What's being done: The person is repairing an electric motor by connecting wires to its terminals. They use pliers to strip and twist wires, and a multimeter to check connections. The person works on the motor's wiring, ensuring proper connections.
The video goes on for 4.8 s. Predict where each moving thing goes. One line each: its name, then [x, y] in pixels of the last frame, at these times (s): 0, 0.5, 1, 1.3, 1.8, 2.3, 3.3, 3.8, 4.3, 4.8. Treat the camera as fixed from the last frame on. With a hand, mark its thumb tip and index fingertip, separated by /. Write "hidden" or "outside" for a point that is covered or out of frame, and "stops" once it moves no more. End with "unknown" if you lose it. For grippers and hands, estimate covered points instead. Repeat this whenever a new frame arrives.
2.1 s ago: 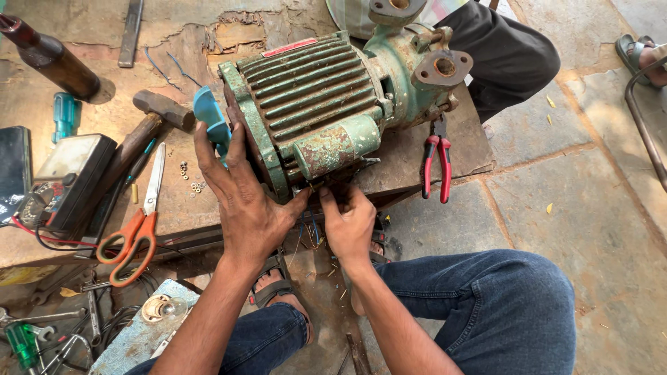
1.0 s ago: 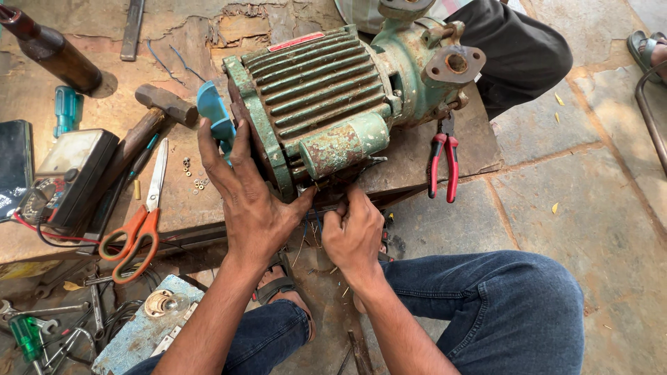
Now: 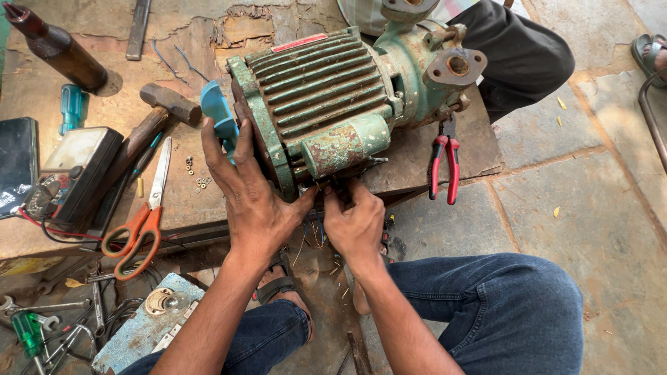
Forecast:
red-handled pliers: [445, 152] [445, 152] [452, 168] [383, 255] [355, 240] [354, 239] [352, 249] [358, 245] [366, 244] [357, 241]
left hand: [321, 185]/[243, 121] [317, 188]/[241, 122] [304, 205]/[232, 138] [373, 263]/[350, 247] [361, 219]/[369, 221] [359, 220]/[371, 218] [377, 215]/[367, 226] [375, 224]/[378, 235] [380, 228]/[378, 236] [377, 222]/[375, 245]
right hand: [336, 192]/[338, 194] [388, 180]/[383, 193] [443, 175]/[445, 182] [387, 284]/[377, 261] [368, 294]/[369, 240] [361, 296]/[366, 234] [380, 280]/[388, 257] [386, 287]/[373, 278] [390, 292]/[387, 267] [362, 296]/[379, 256]

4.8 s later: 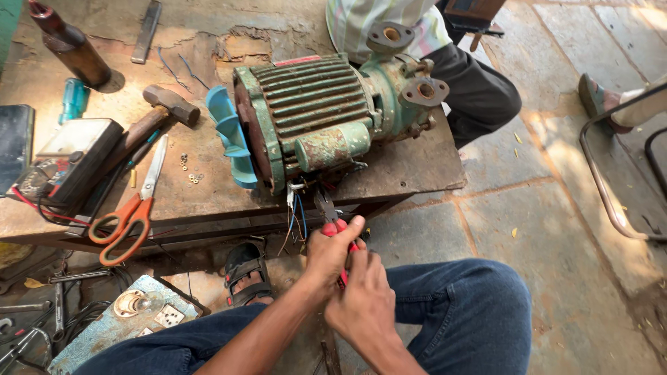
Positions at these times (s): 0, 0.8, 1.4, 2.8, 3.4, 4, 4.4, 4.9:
red-handled pliers: [338, 234] [343, 234] [352, 250] [343, 234] [341, 234] [340, 235] [339, 231] [343, 237]
left hand: [357, 222]/[354, 244] [300, 185]/[292, 122] [300, 192]/[297, 127] [302, 183]/[287, 123] [300, 185]/[287, 123] [303, 184]/[287, 123] stops
right hand: [339, 291]/[357, 253] [376, 291]/[357, 273] [356, 288]/[350, 255] [348, 278]/[332, 262] [341, 280]/[343, 231] [332, 279]/[340, 228] [338, 273]/[341, 232] [358, 287]/[330, 242]

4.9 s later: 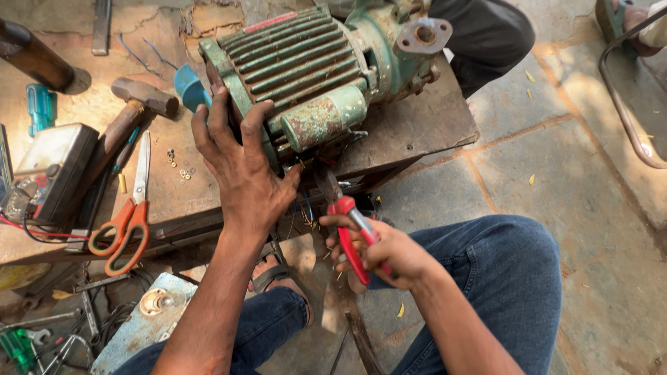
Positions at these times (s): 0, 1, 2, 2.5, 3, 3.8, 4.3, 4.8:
right hand: [369, 268]/[334, 226] [349, 258]/[345, 203] [353, 264]/[348, 209] [351, 262]/[344, 220] [350, 259]/[346, 233] [356, 263]/[345, 219] [345, 259]/[351, 204] [350, 254]/[354, 206]

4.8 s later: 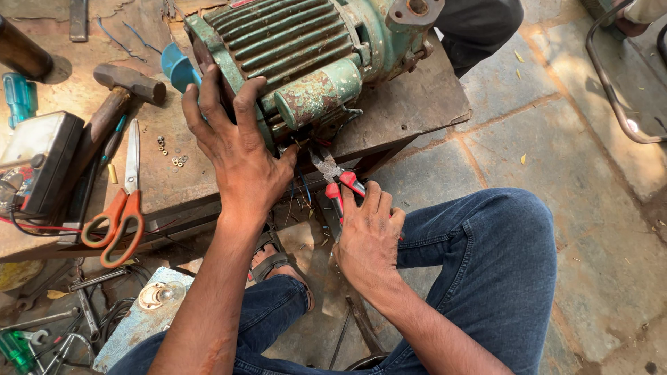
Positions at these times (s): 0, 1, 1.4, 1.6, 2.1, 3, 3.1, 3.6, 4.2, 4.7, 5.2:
red-handled pliers: [343, 192] [340, 193] [387, 191] [409, 126] [394, 108] [390, 110] [389, 110] [378, 115] stops
left hand: [294, 149]/[259, 83] [295, 147]/[257, 85] [289, 151]/[258, 88] [294, 144]/[258, 95] [326, 177]/[301, 146] [307, 187]/[295, 158] [303, 188]/[300, 170] [294, 202]/[288, 190] [280, 194]/[278, 187] [253, 198]/[250, 196] [273, 195]/[268, 213]
right hand: [350, 233]/[352, 184] [351, 239]/[341, 223] [384, 226]/[370, 205] [400, 154]/[408, 146] [382, 135]/[396, 117] [380, 139]/[393, 122] [379, 137]/[392, 118] [330, 163]/[332, 149] [366, 138]/[365, 132] [333, 170]/[333, 154] [315, 195]/[312, 188]

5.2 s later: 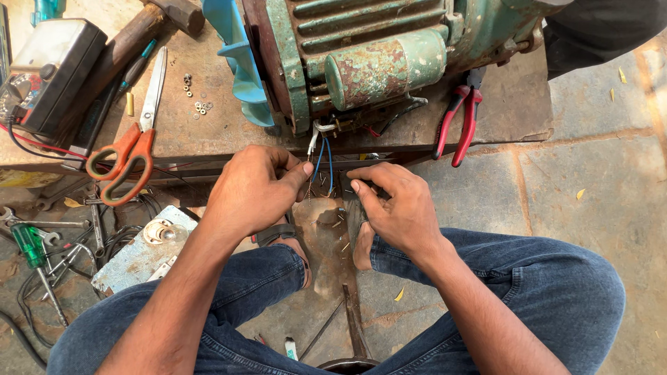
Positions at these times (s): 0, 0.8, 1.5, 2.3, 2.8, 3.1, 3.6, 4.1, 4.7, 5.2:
white wire with bare copper end: [312, 149] [316, 146] [336, 146] [336, 143] [335, 144] [334, 146] [334, 142] [330, 142] [334, 130] [329, 126]
left hand: [306, 169]/[295, 187] [320, 160]/[320, 180] [330, 151]/[331, 131] [332, 145]/[318, 138] [327, 150]/[319, 135] [327, 150]/[317, 137] [324, 152]/[324, 133] [320, 146]/[315, 133] [326, 134]/[323, 134] [336, 131]/[318, 139]
right hand: [356, 183]/[355, 172] [344, 192]/[343, 181] [373, 167]/[372, 163] [378, 143]/[380, 139] [363, 150]/[367, 144] [363, 154]/[365, 147] [354, 149]/[360, 141] [344, 149]/[351, 139] [360, 136]/[366, 130] [365, 144]/[365, 133]

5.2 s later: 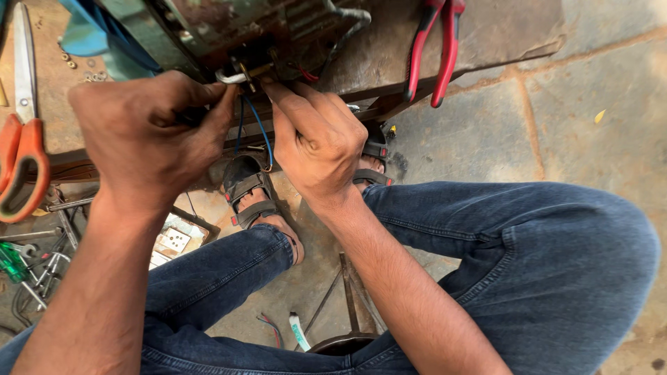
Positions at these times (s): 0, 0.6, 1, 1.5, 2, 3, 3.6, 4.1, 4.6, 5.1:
left hand: [231, 85]/[208, 99] [231, 84]/[206, 98] [223, 89]/[203, 95] [230, 81]/[201, 108] [211, 99]/[194, 98] [186, 92]/[208, 70] [216, 82]/[195, 83] [223, 77]/[197, 86] [229, 77]/[203, 80] [231, 74]/[205, 84]
right hand: [283, 98]/[274, 82] [283, 94]/[275, 80] [272, 97]/[272, 89] [264, 90]/[266, 84] [266, 94]/[264, 82] [256, 97]/[257, 83] [270, 92]/[271, 81] [258, 95]/[259, 79] [259, 108]/[261, 78] [250, 119]/[254, 93]

